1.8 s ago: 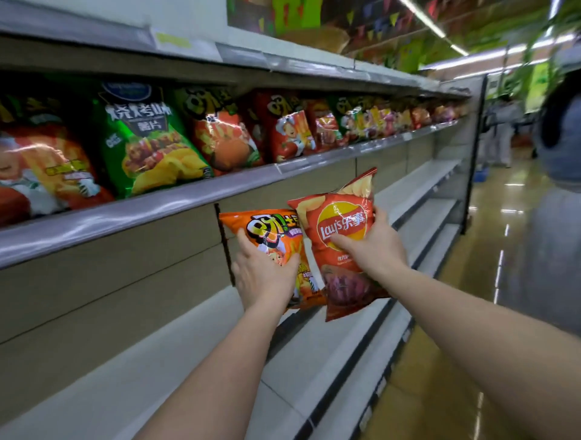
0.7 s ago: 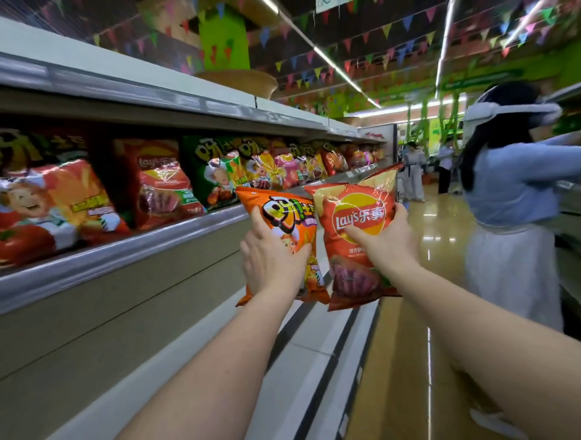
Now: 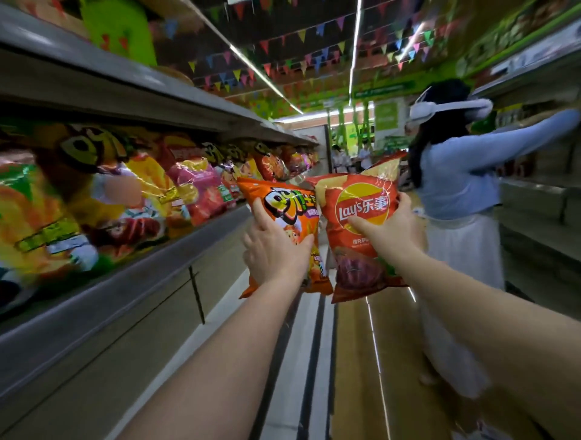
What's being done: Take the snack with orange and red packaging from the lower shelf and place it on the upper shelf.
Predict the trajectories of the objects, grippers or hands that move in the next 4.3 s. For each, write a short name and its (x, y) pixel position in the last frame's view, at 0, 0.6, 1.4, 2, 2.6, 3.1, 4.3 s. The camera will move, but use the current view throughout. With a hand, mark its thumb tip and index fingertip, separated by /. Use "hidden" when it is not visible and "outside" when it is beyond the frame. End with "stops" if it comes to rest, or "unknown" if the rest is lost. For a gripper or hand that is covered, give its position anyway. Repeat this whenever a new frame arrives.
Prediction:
orange potato-stick snack bag: (289, 238) (324, 198) (321, 180) (331, 172) (328, 163) (323, 158) (321, 157)
red Lay's chip bag: (363, 230) (363, 196) (347, 178) (351, 171) (345, 162) (335, 156) (320, 160)
left hand: (313, 228)/(254, 193) (336, 193)/(304, 174) (329, 176)/(309, 165) (337, 169)/(321, 161) (333, 161)/(320, 154) (327, 154)/(314, 149) (324, 152)/(315, 145)
right hand: (347, 213)/(393, 192) (354, 185)/(379, 175) (342, 171)/(357, 165) (346, 166)/(357, 162) (341, 157)/(351, 154) (331, 152)/(335, 150) (319, 152)/(316, 154)

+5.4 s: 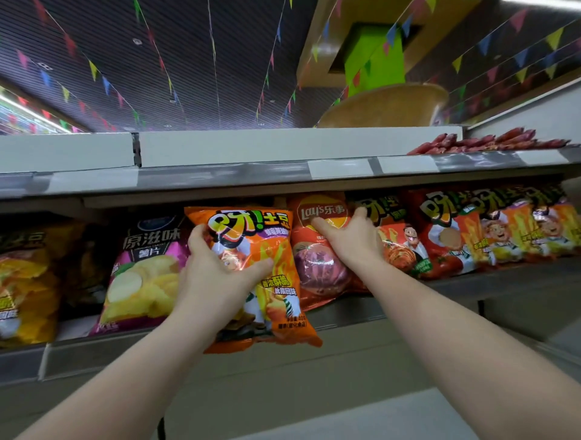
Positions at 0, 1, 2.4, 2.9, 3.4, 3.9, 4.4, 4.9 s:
orange potato-stick snack bag: (250, 277) (218, 290) outside outside outside outside outside outside
left hand: (281, 258)/(211, 216) (241, 269)/(175, 226) outside outside outside outside outside outside
right hand: (316, 217)/(355, 207) (299, 299)/(294, 246) outside outside outside outside outside outside

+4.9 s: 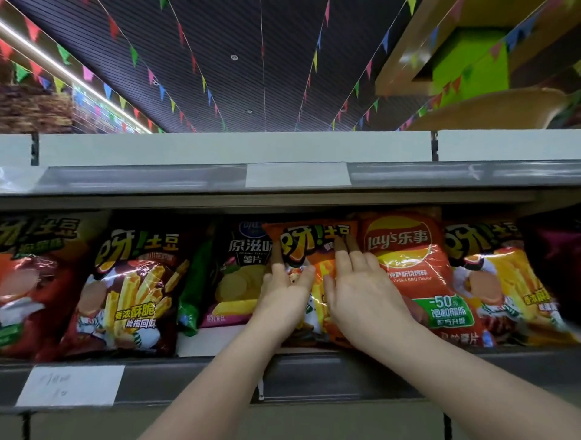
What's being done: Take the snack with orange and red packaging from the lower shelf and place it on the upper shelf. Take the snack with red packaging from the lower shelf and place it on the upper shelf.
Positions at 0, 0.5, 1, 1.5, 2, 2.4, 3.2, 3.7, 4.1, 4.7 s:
orange potato-stick snack bag: (315, 279) (315, 282) (329, 287) hidden hidden hidden hidden hidden hidden hidden
left hand: (309, 259)/(285, 253) (313, 266)/(292, 266) (237, 265)/(209, 238) outside outside outside unknown
right hand: (323, 267)/(335, 249) (323, 268)/(338, 236) (245, 291)/(238, 244) outside outside outside outside outside outside outside

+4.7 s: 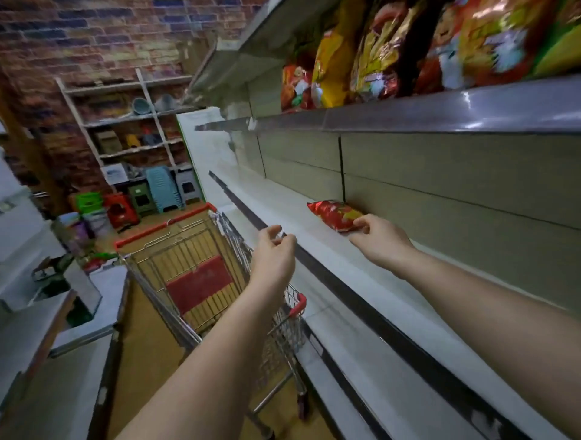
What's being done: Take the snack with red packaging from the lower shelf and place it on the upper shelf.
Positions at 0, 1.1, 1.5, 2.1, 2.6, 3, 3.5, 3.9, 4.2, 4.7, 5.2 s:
red Copico tomato chip bag: (338, 215) (333, 214) (338, 219) (338, 219) (320, 227) (327, 214) (373, 224) (542, 340) hidden hidden hidden
left hand: (290, 231)/(278, 223) (301, 199)/(301, 199) (311, 207)/(310, 209) (317, 208)/(314, 211) (319, 211)/(305, 220) (315, 197)/(314, 195) (346, 202)/(363, 194) (492, 312)/(530, 277) unknown
right hand: (349, 231)/(352, 218) (327, 215)/(340, 206) (333, 228)/(343, 211) (332, 225)/(344, 204) (310, 228)/(322, 212) (320, 192)/(336, 191) (357, 197)/(375, 203) (522, 291)/outside unknown

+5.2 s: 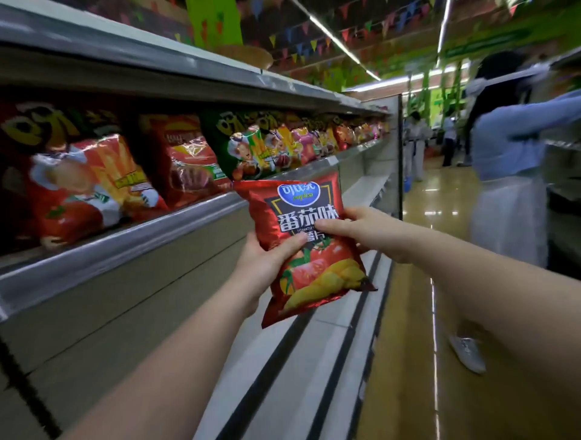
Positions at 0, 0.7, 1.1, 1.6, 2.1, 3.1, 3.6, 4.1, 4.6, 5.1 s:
red Copico tomato chip bag: (304, 245) (371, 178) (376, 163) (378, 151) (382, 138) (362, 132) (352, 134) (353, 133) (358, 131) (349, 133)
left hand: (308, 235)/(286, 221) (372, 168)/(353, 167) (376, 156)/(365, 154) (379, 143)/(367, 145) (389, 130)/(372, 132) (359, 135)/(352, 127) (359, 130)/(352, 122) (356, 138)/(346, 136) (362, 136)/(353, 138) (364, 136)/(356, 132)
right hand: (312, 221)/(314, 221) (375, 162)/(373, 164) (380, 149)/(384, 148) (381, 140)/(383, 142) (382, 127)/(381, 134) (359, 118)/(363, 126) (352, 123)/(351, 127) (353, 128)/(353, 124) (360, 125)/(358, 124) (354, 128)/(355, 127)

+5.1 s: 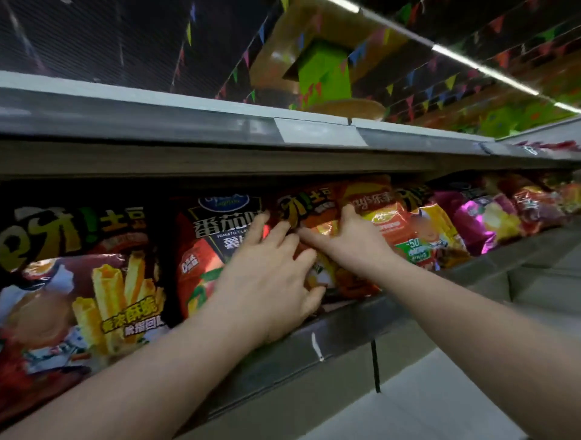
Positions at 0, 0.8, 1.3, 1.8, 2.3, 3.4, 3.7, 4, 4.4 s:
orange potato-stick snack bag: (327, 243) (325, 247) (316, 246) (313, 248) (307, 249) (274, 251) stops
red Copico tomato chip bag: (227, 259) (240, 258) (209, 265) (221, 266) (223, 268) (250, 266) stops
red Lay's chip bag: (389, 227) (389, 227) (389, 227) (389, 227) (389, 227) (375, 228) (372, 231) (366, 230) (380, 230)
yellow potato-stick snack bag: (434, 227) (434, 227) (434, 227) (434, 227) (434, 227) (417, 224) (422, 223) (427, 224) (426, 224)
left hand: (324, 276)/(305, 246) (323, 229)/(298, 223) (284, 240)/(257, 216) (304, 214)/(269, 192) (266, 252)/(224, 213) (407, 224)/(378, 192) (398, 231)/(372, 199) (394, 231)/(369, 204) (394, 202)/(343, 193)
right hand: (296, 227)/(334, 216) (313, 231)/(330, 220) (314, 234)/(333, 220) (317, 231)/(333, 222) (315, 228)/(331, 216) (410, 203)/(421, 200) (423, 202)/(417, 206) (423, 202)/(417, 210) (421, 200)/(410, 211)

